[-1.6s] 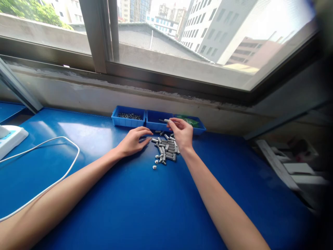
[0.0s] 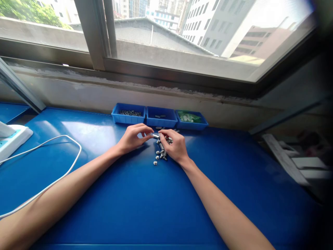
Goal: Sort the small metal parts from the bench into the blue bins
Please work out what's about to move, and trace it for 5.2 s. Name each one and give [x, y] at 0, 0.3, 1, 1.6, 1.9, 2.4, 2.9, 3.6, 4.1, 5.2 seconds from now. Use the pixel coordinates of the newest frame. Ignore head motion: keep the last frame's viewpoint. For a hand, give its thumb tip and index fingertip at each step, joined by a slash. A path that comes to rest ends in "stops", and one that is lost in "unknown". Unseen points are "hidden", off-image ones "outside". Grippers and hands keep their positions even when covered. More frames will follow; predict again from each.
pile of small metal parts: [162, 149] [162, 149] [162, 149] [162, 149] [162, 149] [162, 149] [166, 146] [166, 139] [165, 141] [166, 138]
small metal nut: [152, 135] [138, 115] hidden hidden hidden hidden hidden hidden hidden hidden
small metal nut: hidden hidden [157, 142] [150, 129] [150, 129] [142, 117] hidden hidden hidden hidden
left hand: [153, 136]/[153, 132] [139, 114]/[138, 109] [155, 144]/[160, 144] [150, 129]/[149, 129] [151, 129]/[150, 128] [142, 121]/[143, 115] [165, 164]/[165, 153] [154, 142]/[158, 138] [154, 140]/[158, 134] [155, 145]/[161, 137]
right hand: [161, 135]/[158, 134] [161, 135]/[157, 134] [164, 132]/[161, 132] [163, 133]/[160, 133] [163, 133]/[160, 133] [163, 133]/[160, 133] [168, 129]/[165, 130] [167, 145]/[164, 139] [163, 132]/[162, 126] [164, 142]/[165, 130]

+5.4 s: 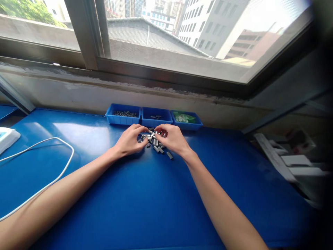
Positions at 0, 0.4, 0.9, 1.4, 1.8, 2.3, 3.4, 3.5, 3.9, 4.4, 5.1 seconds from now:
small metal nut: hidden hidden hidden hidden [143, 137] [138, 127] hidden hidden hidden hidden hidden
small metal nut: hidden hidden hidden hidden hidden hidden [144, 139] [143, 137] [138, 129] hidden hidden
left hand: [146, 139]/[150, 133] [138, 131]/[141, 128] [140, 135]/[145, 134] [140, 138]/[145, 135] [142, 137]/[144, 136] [139, 127]/[138, 128] [143, 138]/[147, 137] [143, 136]/[145, 136] [138, 127]/[139, 129] [135, 120]/[134, 112] [144, 139]/[144, 139]
right hand: [156, 135]/[154, 132] [147, 136]/[147, 135] [158, 118]/[159, 116] [154, 130]/[151, 130] [154, 137]/[151, 137] [151, 137]/[151, 139] stops

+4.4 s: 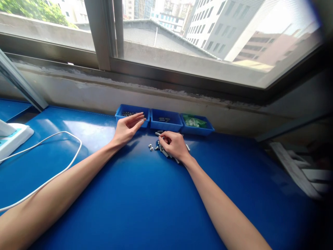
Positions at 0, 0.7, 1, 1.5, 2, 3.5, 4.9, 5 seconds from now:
small metal nut: hidden [153, 143] [151, 133] [143, 117] hidden hidden hidden hidden
small metal nut: hidden hidden hidden hidden hidden hidden [153, 130] [145, 117]
left hand: [146, 122]/[144, 113] [153, 141]/[154, 142] [152, 134]/[151, 134] [143, 118]/[143, 113] [155, 146]/[160, 145] [155, 120]/[156, 118] [152, 129]/[152, 127] [146, 119]/[146, 118]

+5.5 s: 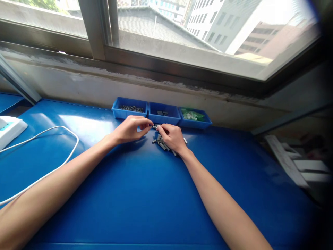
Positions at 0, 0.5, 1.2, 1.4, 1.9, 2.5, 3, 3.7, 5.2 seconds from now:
left hand: [151, 128]/[153, 126] [156, 141]/[160, 140] [153, 130]/[156, 123] [155, 130]/[157, 122] [147, 116]/[149, 114] [151, 133]/[154, 133] [154, 127]/[150, 127] [146, 121]/[149, 118] [148, 127]/[153, 126]
right hand: [159, 126]/[158, 132] [159, 126]/[158, 133] [159, 126]/[158, 132] [159, 126]/[158, 132] [159, 126]/[158, 133] [158, 127]/[158, 133] [158, 126]/[159, 133] [157, 135]/[156, 132] [155, 129]/[155, 129]

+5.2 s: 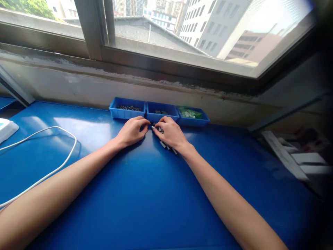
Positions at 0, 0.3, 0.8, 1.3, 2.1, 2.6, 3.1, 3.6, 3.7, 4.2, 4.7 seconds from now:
silver metal cylinder: [153, 128] [153, 125] [157, 114] hidden hidden hidden hidden hidden hidden hidden hidden
silver metal cylinder: hidden hidden hidden hidden [151, 129] [151, 126] [164, 109] hidden hidden hidden hidden
right hand: [154, 128]/[154, 128] [154, 126]/[155, 126] [156, 114]/[159, 114] [158, 121]/[156, 120] [154, 130]/[152, 129] [153, 128]/[154, 125] [164, 112]/[164, 108] [161, 134]/[162, 131] [161, 134]/[161, 132] [158, 129]/[159, 127] [158, 131]/[154, 127]

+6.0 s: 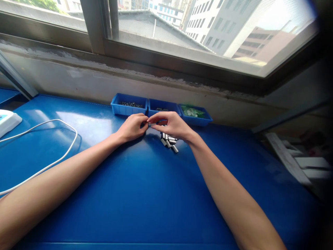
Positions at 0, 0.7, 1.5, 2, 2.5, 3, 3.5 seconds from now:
silver metal cylinder: hidden hidden [153, 123] [160, 108] hidden hidden hidden
right hand: [153, 124]/[149, 122] [159, 125]/[158, 123] [155, 126]/[150, 122] [160, 110]/[161, 107] [163, 137]/[161, 127] [162, 137]/[160, 134] [163, 132]/[161, 132]

